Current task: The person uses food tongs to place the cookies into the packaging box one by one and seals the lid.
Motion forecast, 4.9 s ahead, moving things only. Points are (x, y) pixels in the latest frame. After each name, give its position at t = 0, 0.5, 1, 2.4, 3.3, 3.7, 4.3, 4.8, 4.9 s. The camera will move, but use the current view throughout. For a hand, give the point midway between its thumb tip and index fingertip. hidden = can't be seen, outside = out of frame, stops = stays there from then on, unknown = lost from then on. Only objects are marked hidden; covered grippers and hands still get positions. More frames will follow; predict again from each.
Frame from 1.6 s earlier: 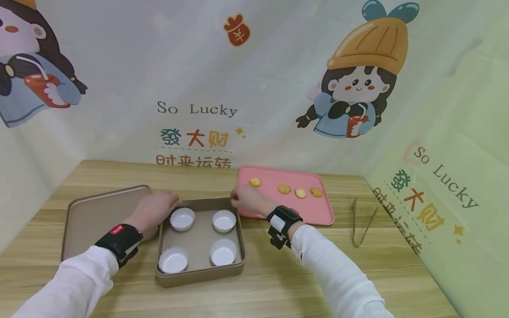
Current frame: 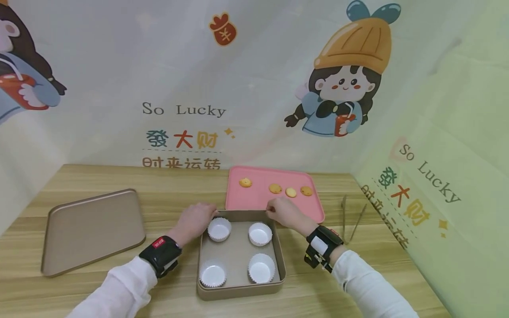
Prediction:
metal food tongs: (352, 221) (352, 221) (352, 221) (341, 196) (295, 191) stops
left hand: (213, 211) (202, 222) (202, 230) stops
right hand: (260, 210) (260, 210) (275, 199) (321, 193) (286, 195) stops

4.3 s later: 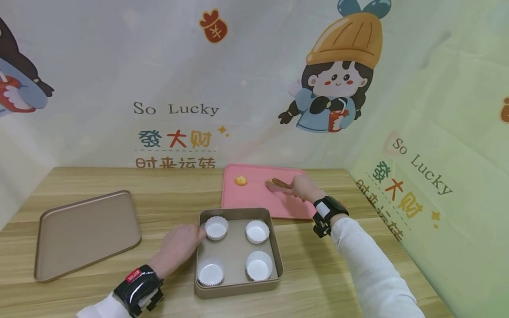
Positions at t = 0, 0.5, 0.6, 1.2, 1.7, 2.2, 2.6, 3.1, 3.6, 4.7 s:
metal food tongs: (289, 189) (291, 190) (291, 190) (291, 189) (281, 184) (246, 219) (240, 222) (238, 222) (240, 220) (257, 182)
brown chocolate chip cookie: (271, 185) (271, 185) (271, 185) (275, 184) (261, 178) (218, 219) (214, 222) (213, 223) (216, 230) (216, 230)
right hand: (280, 192) (283, 195) (283, 194) (282, 194) (273, 189) (245, 220) (242, 222) (241, 222) (242, 220) (251, 186)

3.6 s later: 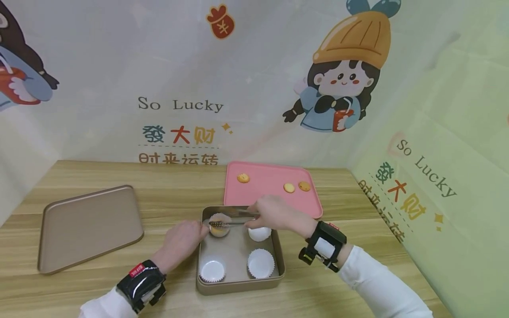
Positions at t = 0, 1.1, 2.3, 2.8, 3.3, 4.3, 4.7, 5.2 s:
metal food tongs: (244, 218) (261, 180) (266, 181) (280, 187) (282, 214) (276, 223) (276, 216) (303, 178)
yellow swirl cookie: (243, 178) (243, 178) (251, 175) (258, 181) (258, 213) (256, 225) (255, 230) (255, 230)
right hand: (245, 218) (254, 184) (263, 186) (276, 192) (283, 216) (274, 219) (277, 214) (292, 185)

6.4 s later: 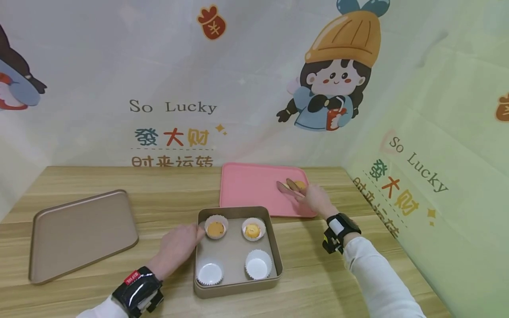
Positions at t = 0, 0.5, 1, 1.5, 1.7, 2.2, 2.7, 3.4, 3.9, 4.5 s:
metal food tongs: (301, 193) (301, 193) (290, 185) (258, 220) (248, 244) (238, 261) (238, 262) (283, 187) (312, 174) (316, 185)
pale round cookie: (287, 186) (287, 185) (268, 176) (231, 216) (220, 246) (212, 268) (211, 273) stops
right hand: (293, 196) (294, 195) (280, 190) (255, 220) (248, 241) (242, 256) (242, 257) (280, 194) (300, 180) (306, 189)

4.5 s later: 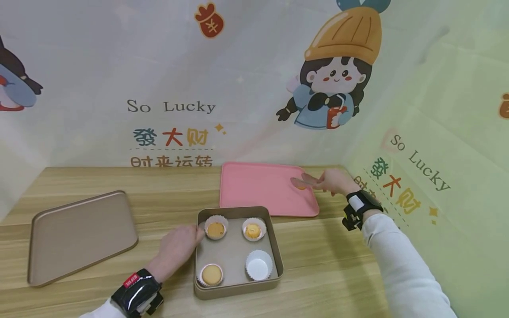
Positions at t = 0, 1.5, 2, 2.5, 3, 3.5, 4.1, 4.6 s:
metal food tongs: (317, 184) (316, 188) (309, 183) (285, 196) (285, 240) (285, 254) (283, 253) (306, 203)
brown chocolate chip cookie: (301, 185) (300, 184) (290, 177) (256, 192) (254, 244) (259, 261) (257, 265) (258, 267)
right hand: (307, 188) (306, 193) (301, 189) (281, 199) (285, 236) (286, 248) (285, 247) (295, 206)

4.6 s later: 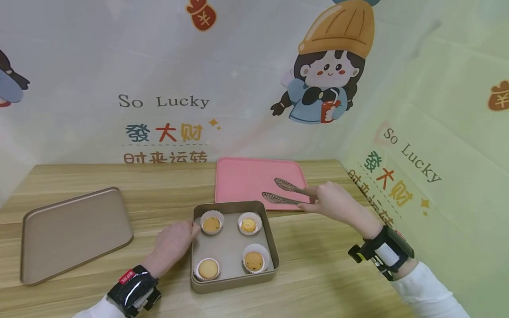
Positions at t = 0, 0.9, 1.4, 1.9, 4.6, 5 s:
square bronze tin lid: (77, 233) (77, 233) (77, 233) (77, 233) (87, 211) (164, 187)
metal food tongs: (301, 197) (330, 200) (329, 201) (330, 203) stops
left hand: (191, 228) (192, 227) (192, 227) (191, 227) (49, 245) (121, 216)
right hand: (290, 200) (320, 200) (316, 206) (309, 188) (260, 220) (260, 220)

